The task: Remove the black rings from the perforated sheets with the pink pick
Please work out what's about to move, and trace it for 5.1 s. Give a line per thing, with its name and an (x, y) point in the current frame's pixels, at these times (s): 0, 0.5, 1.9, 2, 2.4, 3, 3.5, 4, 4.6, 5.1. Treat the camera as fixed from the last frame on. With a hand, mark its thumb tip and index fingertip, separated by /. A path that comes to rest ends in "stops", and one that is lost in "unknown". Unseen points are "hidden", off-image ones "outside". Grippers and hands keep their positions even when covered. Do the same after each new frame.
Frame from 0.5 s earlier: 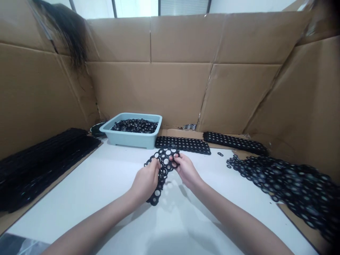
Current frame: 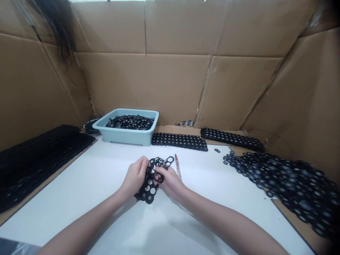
small black ring piece: hidden hidden hidden hidden hidden hidden hidden (132, 152) (217, 151) (217, 151)
left hand: (144, 157)/(146, 167) (148, 166)/(151, 169) (146, 161)/(148, 168) (133, 153)/(138, 156) (153, 169)/(152, 174) (149, 166)/(152, 166) (148, 165)/(151, 164) (135, 152)/(136, 154) (176, 156)/(169, 156) (133, 151)/(135, 157)
right hand: (156, 169)/(159, 170) (153, 173)/(157, 171) (154, 171)/(155, 179) (155, 172)/(156, 179) (156, 168)/(155, 176) (160, 163)/(156, 171) (158, 165)/(155, 167) (154, 171)/(154, 176) (156, 170)/(155, 166) (153, 179)/(155, 179)

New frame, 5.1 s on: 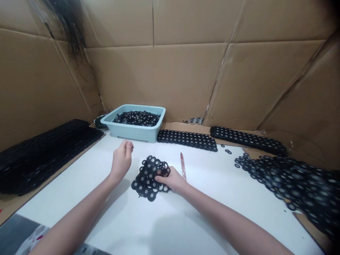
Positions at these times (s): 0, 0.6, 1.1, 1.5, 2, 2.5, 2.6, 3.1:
black perforated ring sheet: (150, 178) (158, 174) (158, 175) (156, 179) (152, 191) (156, 186) (155, 188) (150, 185)
left hand: (136, 148)/(138, 154) (156, 169)/(156, 173) (149, 163)/(151, 169) (154, 170)/(154, 176) (145, 163)/(149, 162) (153, 171)/(155, 173) (153, 172)/(155, 174) (134, 154)/(138, 159)
right hand: (156, 177)/(158, 177) (158, 169)/(163, 174) (160, 173)/(162, 174) (155, 178)/(155, 175) (148, 183)/(150, 183) (150, 176)/(152, 182) (150, 175)/(151, 181) (152, 174)/(152, 181)

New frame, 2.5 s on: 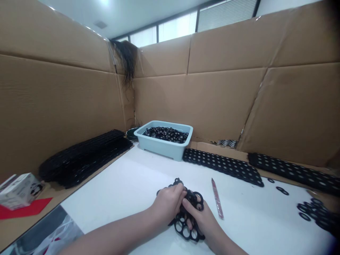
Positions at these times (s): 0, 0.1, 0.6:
black perforated ring sheet: (187, 213) (186, 215) (180, 210)
left hand: (183, 192)/(185, 197) (184, 194)/(186, 198) (166, 168)/(168, 175)

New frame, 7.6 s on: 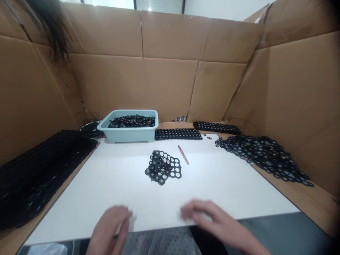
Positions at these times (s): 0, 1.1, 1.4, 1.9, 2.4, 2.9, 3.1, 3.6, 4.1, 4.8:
black perforated ring sheet: (163, 167) (162, 175) (161, 177) (160, 175) (159, 178) (160, 175) (161, 174) (159, 176) stops
left hand: (127, 222)/(134, 213) (156, 159)/(157, 159) (151, 154)/(151, 159) (150, 158)/(150, 162) (143, 153)/(145, 158) (147, 160)/(151, 160) (151, 162)/(155, 164) (152, 161)/(153, 164) (150, 160)/(151, 165) (151, 162)/(152, 168)
right hand: (192, 217)/(183, 214) (156, 161)/(156, 161) (157, 163)/(158, 165) (156, 161)/(154, 166) (157, 165)/(155, 164) (158, 162)/(156, 161) (158, 160)/(156, 161) (156, 162)/(155, 166) stops

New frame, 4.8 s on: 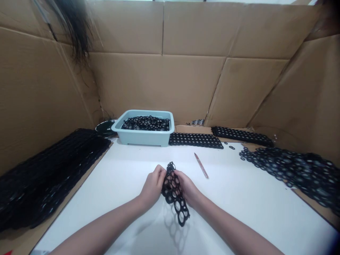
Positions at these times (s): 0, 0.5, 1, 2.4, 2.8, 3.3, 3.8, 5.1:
black perforated ring sheet: (174, 193) (173, 195) (171, 195) (173, 202) (173, 192) (176, 189) (180, 190) (176, 198)
left hand: (167, 172)/(167, 179) (156, 162)/(158, 165) (161, 164)/(163, 169) (168, 171)/(166, 178) (162, 160)/(160, 169) (156, 156)/(154, 163) (168, 169)/(170, 176) (163, 165)/(164, 171)
right hand: (173, 170)/(170, 176) (167, 177)/(165, 178) (168, 184)/(167, 178) (169, 186)/(165, 186) (170, 179)/(165, 177) (174, 173)/(173, 178) (174, 170)/(170, 172) (172, 174)/(178, 185)

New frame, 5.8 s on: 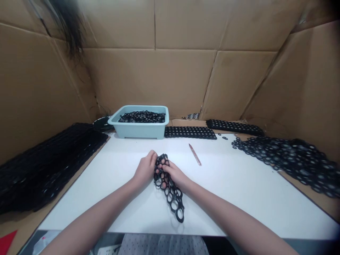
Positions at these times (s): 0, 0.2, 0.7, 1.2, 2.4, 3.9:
black perforated ring sheet: (168, 186) (169, 187) (167, 179) (169, 177) (168, 180) (168, 189)
left hand: (156, 154)/(157, 160) (165, 160)/(163, 163) (156, 149)/(154, 156) (161, 156)/(162, 160) (145, 125)/(147, 126) (158, 158)/(160, 157)
right hand: (161, 166)/(161, 166) (162, 167)/(161, 167) (159, 163)/(160, 164) (165, 158)/(168, 161) (160, 164)/(164, 162) (163, 162)/(162, 158)

